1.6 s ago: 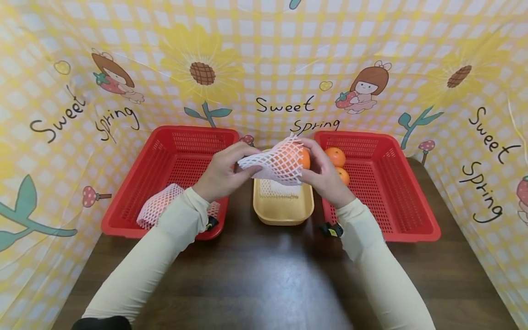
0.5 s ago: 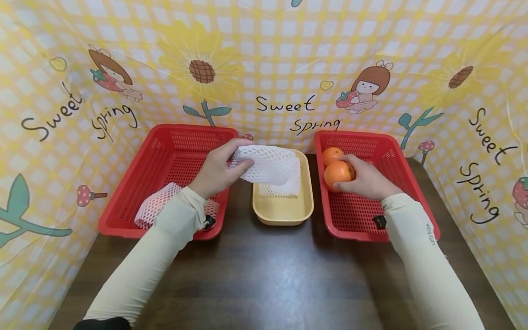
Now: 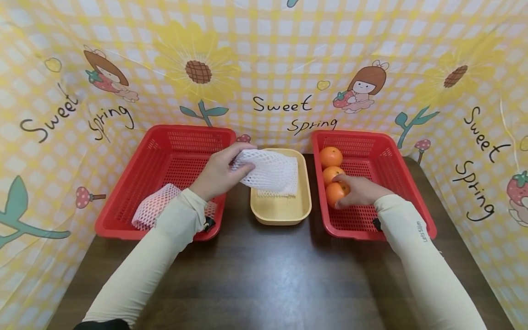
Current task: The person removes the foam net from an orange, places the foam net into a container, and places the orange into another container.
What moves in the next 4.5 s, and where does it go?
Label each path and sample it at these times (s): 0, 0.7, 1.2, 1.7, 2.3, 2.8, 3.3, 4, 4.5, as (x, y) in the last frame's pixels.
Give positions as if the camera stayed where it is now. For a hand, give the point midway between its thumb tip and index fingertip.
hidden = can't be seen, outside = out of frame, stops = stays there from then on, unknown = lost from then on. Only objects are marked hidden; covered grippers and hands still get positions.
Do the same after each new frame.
orange: (337, 194) (336, 201) (348, 202) stops
white foam net: (266, 170) (264, 176) (279, 183) (283, 167) (275, 185) (275, 195) (277, 195) (275, 203) (275, 200)
left hand: (247, 159) (251, 157) (277, 153) (262, 139) (259, 174) (259, 185) (261, 183) (261, 197) (218, 181)
right hand: (324, 192) (323, 195) (284, 169) (282, 153) (271, 180) (274, 188) (272, 190) (266, 196) (267, 189)

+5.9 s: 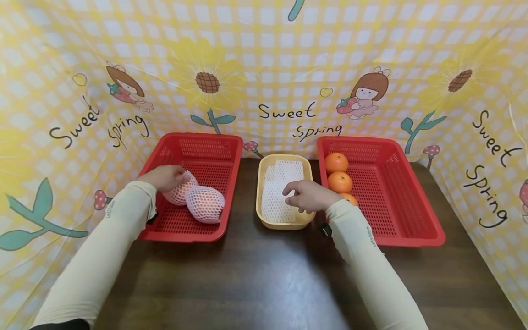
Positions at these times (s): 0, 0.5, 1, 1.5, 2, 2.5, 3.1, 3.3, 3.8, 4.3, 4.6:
orange: (177, 189) (177, 185) (182, 184) (192, 156) (239, 171) (256, 175) (274, 177) (278, 179) (291, 177) (302, 174) (302, 172)
white foam net: (180, 188) (180, 184) (185, 184) (196, 157) (243, 170) (262, 173) (270, 177) (269, 176) (253, 168) stops
left hand: (178, 174) (179, 169) (185, 174) (193, 151) (234, 169) (249, 173) (249, 161) (245, 161) (228, 156) stops
right hand: (276, 198) (275, 201) (274, 200) (272, 194) (260, 188) (273, 175) (270, 185) (273, 183) (280, 175) (293, 169) (298, 170)

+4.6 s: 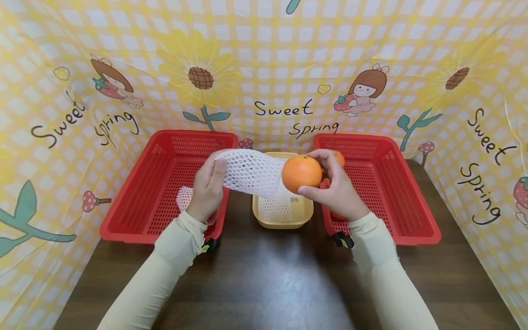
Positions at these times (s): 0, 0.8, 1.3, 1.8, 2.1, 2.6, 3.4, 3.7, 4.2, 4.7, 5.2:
orange: (302, 174) (356, 144) (357, 155) (354, 162) stops
white foam net: (250, 172) (253, 181) (257, 190) (257, 197) (256, 198) (261, 197) (269, 175) (283, 169) (285, 181) (287, 192) (287, 197)
left hand: (222, 156) (229, 162) (235, 169) (238, 173) (239, 173) (249, 170) (268, 138) (263, 135) (269, 168) (276, 180) (279, 191)
right hand: (296, 170) (342, 139) (345, 151) (343, 158) (342, 158) (331, 143) (276, 161) (285, 160) (285, 174) (287, 183) (286, 188)

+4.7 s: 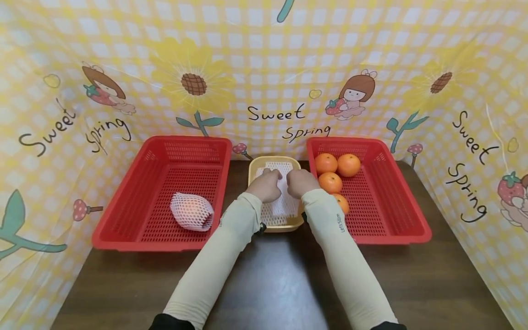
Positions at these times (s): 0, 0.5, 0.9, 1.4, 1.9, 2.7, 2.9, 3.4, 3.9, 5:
orange: (194, 212) (194, 212) (194, 212) (194, 212) (194, 212) (194, 212) (194, 212) (194, 212) (201, 199) (213, 185)
white foam net: (192, 212) (192, 212) (192, 212) (192, 212) (192, 212) (192, 212) (192, 212) (192, 212) (202, 198) (217, 185)
left hand: (270, 183) (273, 194) (270, 201) (267, 197) (266, 198) (271, 199) (269, 198) (200, 196) (194, 195) (209, 185)
right hand: (281, 186) (280, 192) (276, 203) (275, 203) (275, 205) (271, 201) (268, 195) (282, 184) (288, 188) (257, 190)

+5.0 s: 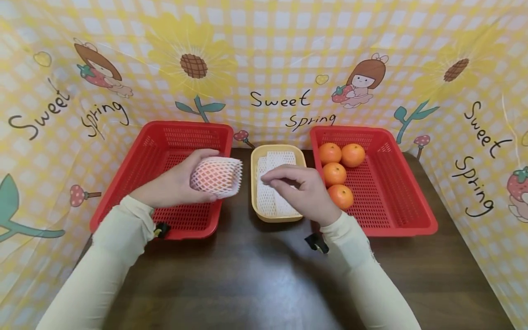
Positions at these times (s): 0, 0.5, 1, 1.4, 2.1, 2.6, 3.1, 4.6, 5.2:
orange: (213, 177) (243, 183) (260, 183) (271, 181) (301, 167) (347, 149) (358, 171) (361, 175) (361, 175)
white foam net: (217, 177) (241, 183) (255, 183) (262, 181) (267, 177) (264, 202) (260, 210) (275, 174) (279, 154)
left hand: (209, 175) (237, 181) (251, 182) (250, 181) (247, 187) (246, 199) (245, 205) (273, 147) (261, 135)
right hand: (259, 181) (253, 178) (259, 181) (270, 180) (291, 164) (338, 145) (345, 166) (272, 166) (283, 138)

